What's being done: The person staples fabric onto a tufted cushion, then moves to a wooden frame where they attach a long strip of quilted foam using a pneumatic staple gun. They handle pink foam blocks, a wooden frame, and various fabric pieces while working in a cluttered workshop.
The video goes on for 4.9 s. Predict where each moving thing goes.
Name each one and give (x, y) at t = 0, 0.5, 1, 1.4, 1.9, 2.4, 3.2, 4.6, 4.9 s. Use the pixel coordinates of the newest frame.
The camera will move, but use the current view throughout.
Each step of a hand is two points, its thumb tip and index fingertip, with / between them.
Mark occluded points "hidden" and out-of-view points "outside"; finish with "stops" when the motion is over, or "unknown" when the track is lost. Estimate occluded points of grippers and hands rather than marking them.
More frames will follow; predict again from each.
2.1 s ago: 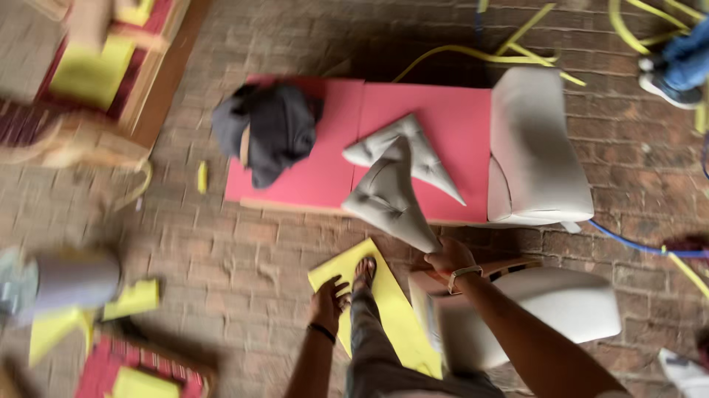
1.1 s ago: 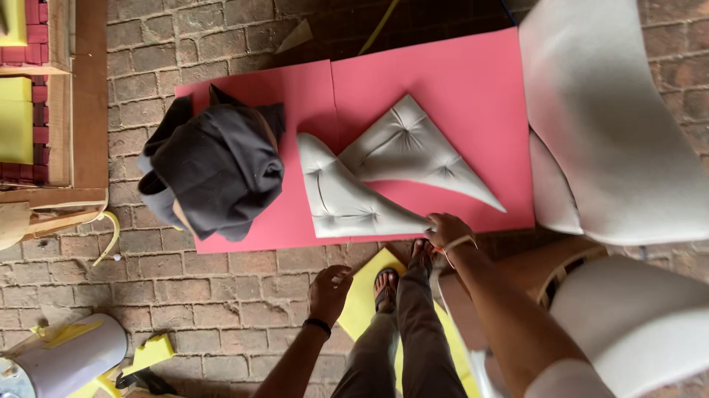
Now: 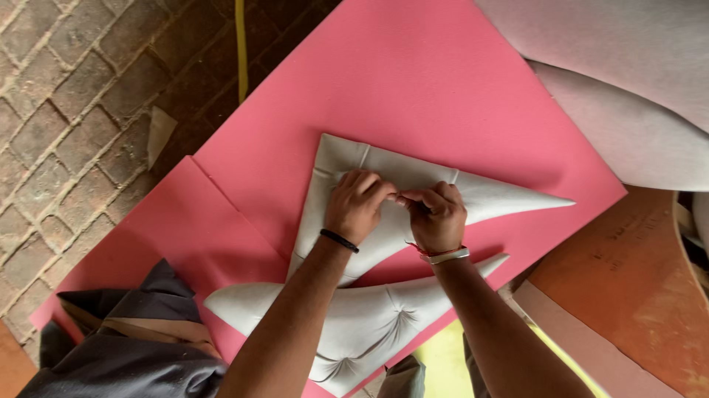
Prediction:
grey tufted triangular cushion: (354, 326) (354, 326) (341, 310) (364, 368) outside hidden hidden hidden hidden
grey tufted triangular cushion: (390, 193) (390, 193) (379, 201) (391, 205) (356, 305) outside outside outside outside
left hand: (384, 190)/(390, 191) (365, 183)/(366, 177) (341, 342)/(315, 348) (342, 385)/(332, 370) outside outside unknown
right hand: (396, 197)/(404, 192) (422, 189)/(427, 179) (511, 209)/(514, 197) (562, 273)/(557, 245) outside outside unknown

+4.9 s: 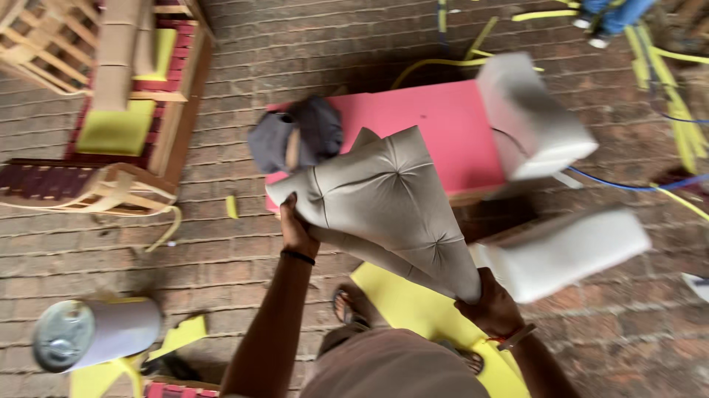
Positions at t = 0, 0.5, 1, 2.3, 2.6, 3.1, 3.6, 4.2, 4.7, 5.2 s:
grey tufted triangular cushion: (371, 254) (258, 233) (152, 182) (54, 171) (101, 158) (101, 158) (101, 158) (101, 158) hidden hidden
grey tufted triangular cushion: (390, 205) (264, 194) (164, 155) (93, 158) stops
dark grey fabric bundle: (295, 136) (295, 136) (295, 136) (295, 136) (295, 136) (302, 153) (306, 153) (190, 62) (161, 88) (161, 88)
left hand: (292, 195)/(304, 181) (152, 217)/(166, 208) (42, 173)/(74, 165) (26, 196)/(45, 197) (118, 200)/(124, 203) (251, 150)/(254, 133) (282, 147)/(280, 143) (135, 65)/(133, 57) (135, 108)/(146, 110) (255, 157)/(259, 160)
right hand: (456, 302)/(473, 275) (323, 229)/(325, 199) (196, 173)/(199, 157) (75, 181)/(81, 186) (210, 161)/(215, 163) (290, 165)/(337, 163) (269, 169)/(279, 171) (188, 105)/(191, 103) (206, 152)/(211, 154) (281, 205)/(285, 207)

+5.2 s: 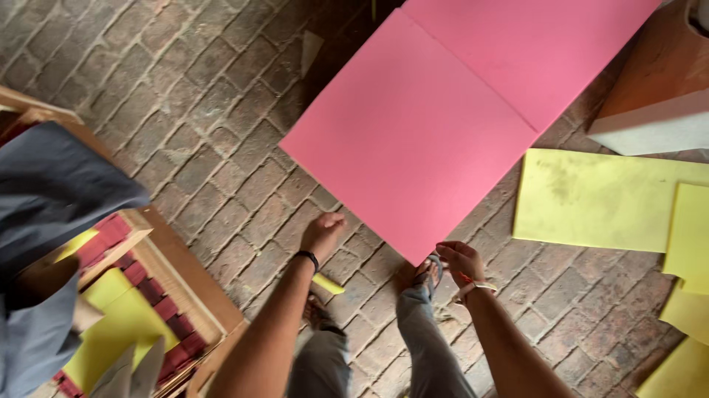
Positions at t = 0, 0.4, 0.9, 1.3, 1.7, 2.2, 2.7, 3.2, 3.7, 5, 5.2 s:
pink foam seat block: (410, 135) (410, 135) (414, 154) (281, 128) (206, 41) stops
pink foam seat block: (532, 44) (532, 44) (532, 44) (532, 44) (532, 44) (538, 8) (487, 33) outside stops
rectangular wooden frame with plywood side: (338, 195) (338, 195) (338, 195) (338, 195) (338, 195) (338, 195) (338, 195) (338, 195) (431, 123) (421, 109) (392, 96)
left hand: (349, 215)/(348, 211) (360, 175)/(343, 149) (334, 141)/(312, 128) (174, 99)/(158, 88) (224, 94)/(224, 73) (414, 39)/(390, 13) (368, 31)/(362, 21) (305, 114)/(304, 110) (408, 231)/(402, 230) (389, 165)/(361, 142) (392, 162)/(357, 134)
right hand: (436, 240)/(433, 236) (450, 200)/(483, 193) (452, 198)/(472, 202) (353, 160)/(373, 161) (316, 157)/(320, 145) (566, 106)/(591, 121) (529, 116)/(527, 131) (429, 87)/(428, 78) (469, 208)/(456, 187) (418, 102)/(413, 82) (425, 109)/(415, 80)

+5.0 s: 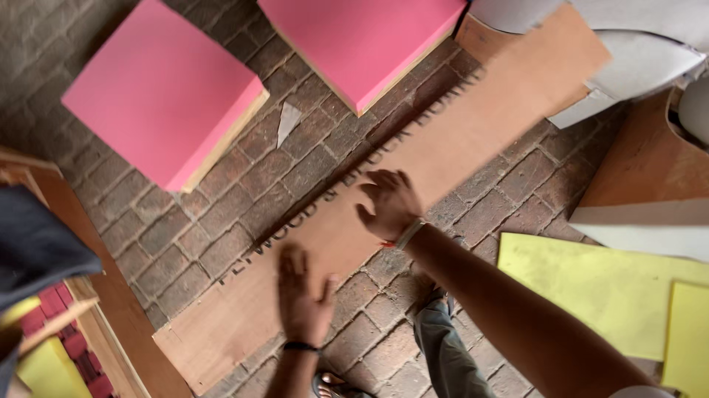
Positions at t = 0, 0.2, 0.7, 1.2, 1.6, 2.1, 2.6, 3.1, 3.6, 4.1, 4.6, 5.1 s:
rectangular wooden frame with plywood side: (371, 205) (348, 184) (347, 181) (379, 146) (379, 146) (379, 146) (379, 146) (379, 146) (379, 146) hidden hidden hidden
left hand: (325, 270)/(295, 244) (334, 262)/(298, 231) (333, 265)/(298, 236) (325, 269)/(314, 248) (90, 392)/(83, 369) outside outside outside outside outside outside outside
right hand: (356, 209)/(351, 189) (370, 209)/(362, 179) (397, 227)/(396, 205) (440, 199)/(431, 189) (267, 241)/(270, 226) (151, 259)/(175, 237) (86, 121)/(103, 118) outside outside outside outside outside

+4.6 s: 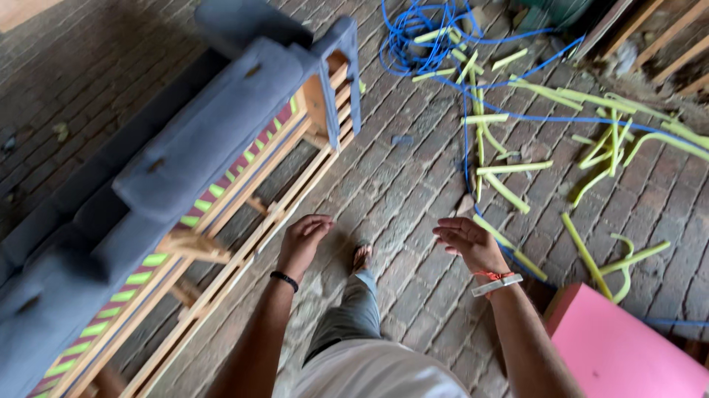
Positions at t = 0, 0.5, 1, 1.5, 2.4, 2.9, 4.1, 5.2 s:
left hand: (325, 225)/(330, 219) (361, 50)/(362, 51) outside outside outside outside outside outside
right hand: (446, 233)/(440, 223) (487, 89)/(483, 85) outside outside outside outside outside outside

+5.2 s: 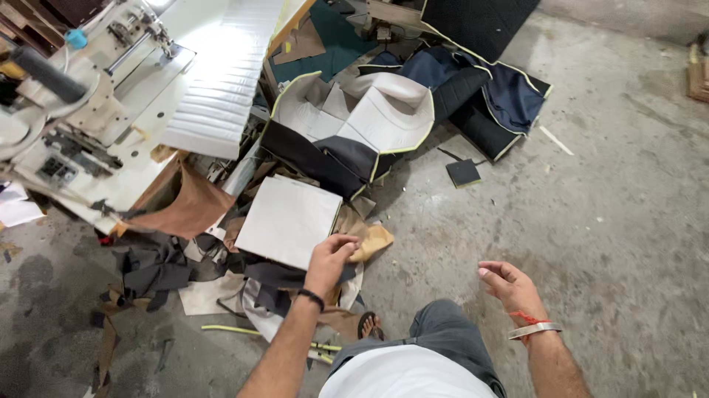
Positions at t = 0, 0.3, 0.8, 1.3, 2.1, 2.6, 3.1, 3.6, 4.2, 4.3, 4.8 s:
white and black quilted cover: (371, 127) (371, 127) (371, 127) (371, 127) (376, 136) (397, 161) (429, 140) (446, 147) (458, 141) (461, 133) (427, 134)
white and black quilted cover: (310, 111) (310, 111) (310, 111) (310, 111) (310, 111) (310, 111) (310, 111) (324, 147) (331, 136) (342, 140) (360, 221)
left hand: (350, 247)/(355, 243) (359, 185)/(362, 183) (357, 152)/(359, 152) (354, 168)/(356, 168) (368, 208)/(370, 209) (397, 210)/(377, 218) (446, 182)/(442, 181) (366, 215)/(370, 214) (375, 162)/(378, 157) (384, 151)/(385, 144) (396, 220)/(390, 218)
right hand: (484, 272)/(480, 267) (469, 179)/(466, 179) (397, 123)/(396, 128) (379, 132)/(380, 136) (373, 177)/(369, 178) (428, 205)/(428, 212) (408, 156)/(425, 142) (444, 151)/(453, 139) (460, 129)/(471, 125) (462, 128)/(476, 130) (405, 149)/(403, 144)

